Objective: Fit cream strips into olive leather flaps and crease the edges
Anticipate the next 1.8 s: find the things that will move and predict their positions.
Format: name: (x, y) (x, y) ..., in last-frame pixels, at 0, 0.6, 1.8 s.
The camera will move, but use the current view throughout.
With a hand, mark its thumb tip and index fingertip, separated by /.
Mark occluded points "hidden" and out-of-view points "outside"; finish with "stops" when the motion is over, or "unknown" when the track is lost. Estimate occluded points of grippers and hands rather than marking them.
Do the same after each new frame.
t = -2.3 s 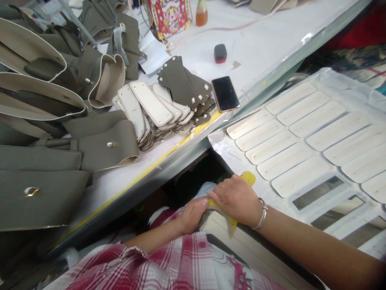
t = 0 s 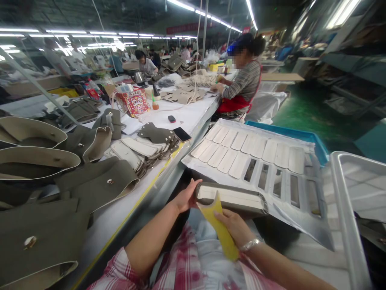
yellow plastic scraper: (220, 227) (197, 218) (211, 206)
olive leather bag body with cream bottom insert: (232, 200) (232, 195) (244, 196)
left hand: (193, 179)/(204, 181) (193, 179)/(203, 180) (218, 185)/(213, 184)
right hand: (213, 211)/(213, 218) (200, 206)/(195, 213) (208, 199)/(211, 211)

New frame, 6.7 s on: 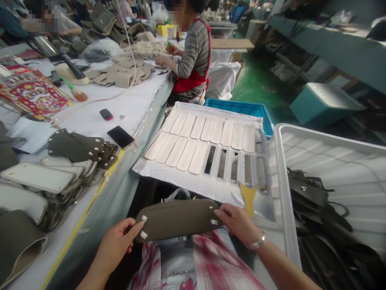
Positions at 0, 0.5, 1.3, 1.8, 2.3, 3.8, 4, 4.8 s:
olive oval leather panel with metal studs: (179, 219) (179, 219) (170, 220) (184, 218) (179, 219) (175, 217) (183, 219) (164, 220)
left hand: (143, 224)/(136, 235) (133, 219)/(130, 230) (136, 220)/(129, 233) (172, 222)/(166, 205) (216, 229)/(213, 204) (215, 240)/(212, 211) (186, 239)/(181, 213) (127, 225)/(127, 231)
right hand: (215, 210)/(222, 219) (211, 210)/(218, 219) (207, 210)/(216, 219) (212, 210)/(221, 220) (215, 211)/(223, 220) (212, 210)/(219, 209) (209, 209)/(214, 201) (143, 234)/(140, 208)

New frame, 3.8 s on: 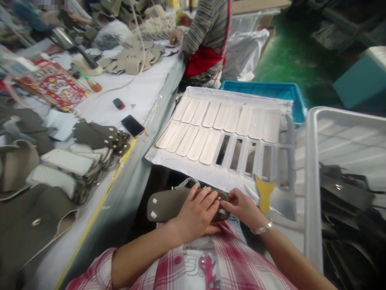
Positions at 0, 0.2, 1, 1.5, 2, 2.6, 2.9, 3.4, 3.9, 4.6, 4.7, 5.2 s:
olive oval leather panel with metal studs: (186, 205) (193, 208) (175, 206) (173, 208) (175, 204) (178, 207) (177, 208) (178, 207) (179, 204) (185, 207) (185, 207) (188, 204)
left hand: (225, 232)/(224, 203) (195, 227)/(191, 202) (142, 207)/(143, 212) (143, 206)/(142, 212) (145, 206)/(145, 198) (149, 208)/(151, 195) (148, 210)/(150, 196) (149, 210)/(150, 195) (150, 206)/(152, 194) (223, 225)/(221, 192) (225, 221)/(223, 193) (226, 217)/(222, 198)
right hand: (225, 203)/(233, 202) (222, 202)/(228, 193) (156, 216)/(154, 193) (156, 217)/(154, 193) (156, 218)/(154, 192) (157, 219)/(152, 195) (153, 220)/(154, 193) (147, 219)/(154, 193) (148, 220)/(153, 191) (231, 202)/(232, 205) (231, 204)/(234, 208) (227, 203)/(238, 206)

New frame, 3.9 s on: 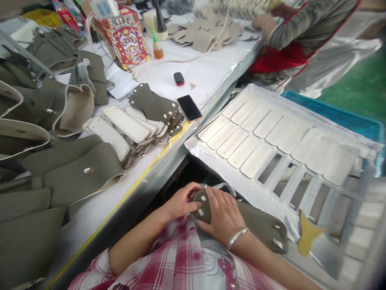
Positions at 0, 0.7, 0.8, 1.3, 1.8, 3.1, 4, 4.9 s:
left hand: (200, 206)/(201, 192) (285, 264)/(289, 226) (285, 260)/(288, 227) (284, 254)/(284, 231) (270, 254)/(271, 215) (232, 238)/(237, 207) (205, 203)/(207, 193) (208, 218)/(212, 193)
right hand: (195, 219)/(204, 190) (303, 243)/(298, 244) (302, 246)/(299, 249) (290, 239)/(303, 249) (288, 240)/(301, 250) (242, 242)/(246, 209) (223, 205)/(230, 203) (265, 243)/(262, 209)

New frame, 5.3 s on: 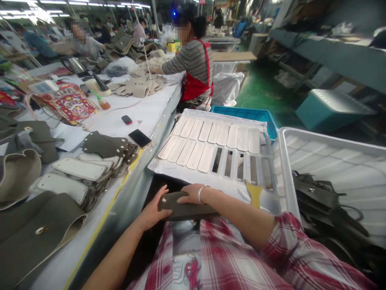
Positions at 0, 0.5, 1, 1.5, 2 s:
olive leather bag body with cream bottom insert: (188, 222) (192, 222) (197, 223) (201, 223) (203, 224)
left hand: (171, 210)/(166, 186) (192, 212)/(190, 190) (226, 213)/(224, 191) (225, 212)/(229, 191) (222, 212)/(222, 187)
right hand: (181, 204)/(184, 195) (224, 203)/(222, 202) (227, 206)/(221, 196) (228, 206)/(222, 191) unknown

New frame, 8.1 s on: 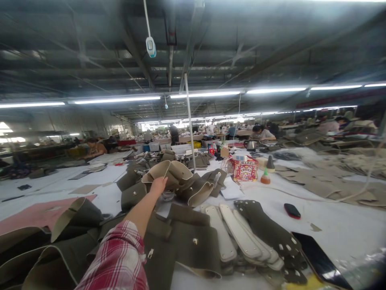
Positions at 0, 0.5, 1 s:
open olive leather bag body with beige lining: (170, 176) (216, 198) hidden
left hand: (169, 182)/(166, 182) (211, 239)/(210, 240) unknown

